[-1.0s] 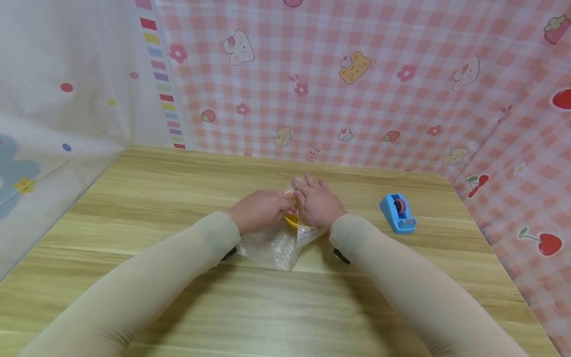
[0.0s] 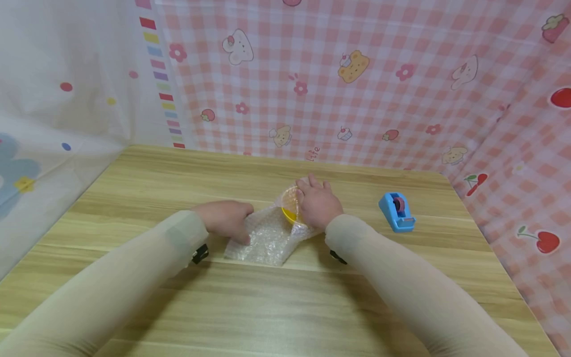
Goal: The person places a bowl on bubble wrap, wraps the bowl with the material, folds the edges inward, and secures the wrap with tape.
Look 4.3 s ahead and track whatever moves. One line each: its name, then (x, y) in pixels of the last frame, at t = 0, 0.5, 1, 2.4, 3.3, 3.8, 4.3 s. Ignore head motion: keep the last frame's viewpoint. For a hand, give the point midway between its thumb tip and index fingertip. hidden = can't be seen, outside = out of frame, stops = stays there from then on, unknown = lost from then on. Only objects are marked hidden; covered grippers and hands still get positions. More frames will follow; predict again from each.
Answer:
clear bubble wrap sheet: (272, 234) (271, 232) (273, 229) (286, 221) (290, 216) stops
left hand: (251, 230) (241, 235) (237, 227) (271, 199) (281, 185) (284, 197) (292, 203)

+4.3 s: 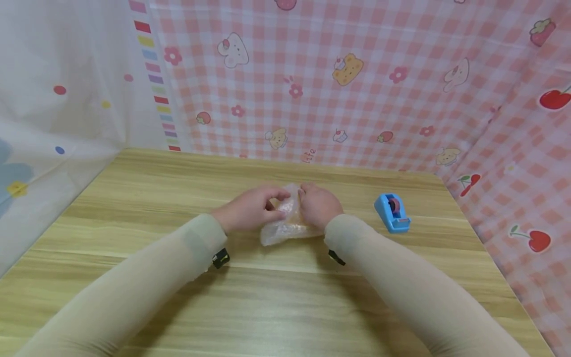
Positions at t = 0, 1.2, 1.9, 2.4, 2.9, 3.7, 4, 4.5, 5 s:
clear bubble wrap sheet: (290, 218) (298, 214) (305, 216) (306, 215) (307, 215) (307, 216) (307, 216) hidden hidden
left hand: (288, 205) (300, 208) (302, 203) stops
right hand: (298, 187) (306, 184) (306, 193) (307, 199) (309, 200) (310, 202) (312, 201) (344, 189) (385, 193)

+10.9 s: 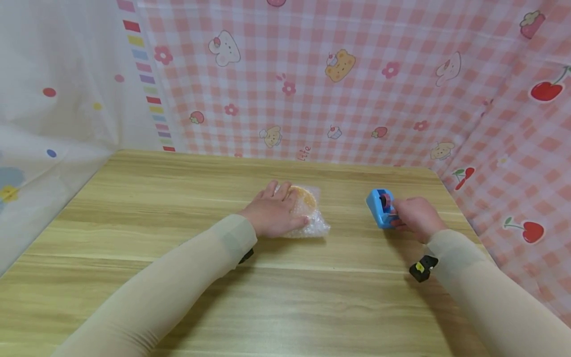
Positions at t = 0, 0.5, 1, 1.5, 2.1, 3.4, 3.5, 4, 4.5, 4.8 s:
right hand: (387, 206) (387, 211) (386, 209) (387, 211) (387, 218) stops

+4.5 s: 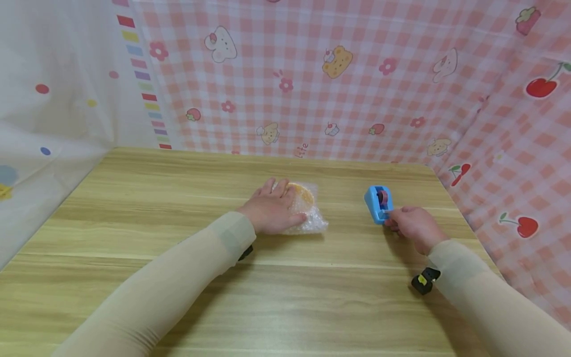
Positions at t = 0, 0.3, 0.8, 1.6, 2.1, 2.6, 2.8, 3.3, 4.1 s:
piece of clear tape: hidden hidden hidden hidden hidden hidden hidden (387, 220) (356, 206)
right hand: (383, 217) (383, 218) (383, 221) (383, 221) (383, 222) (384, 223) (383, 224) (382, 226) (350, 207)

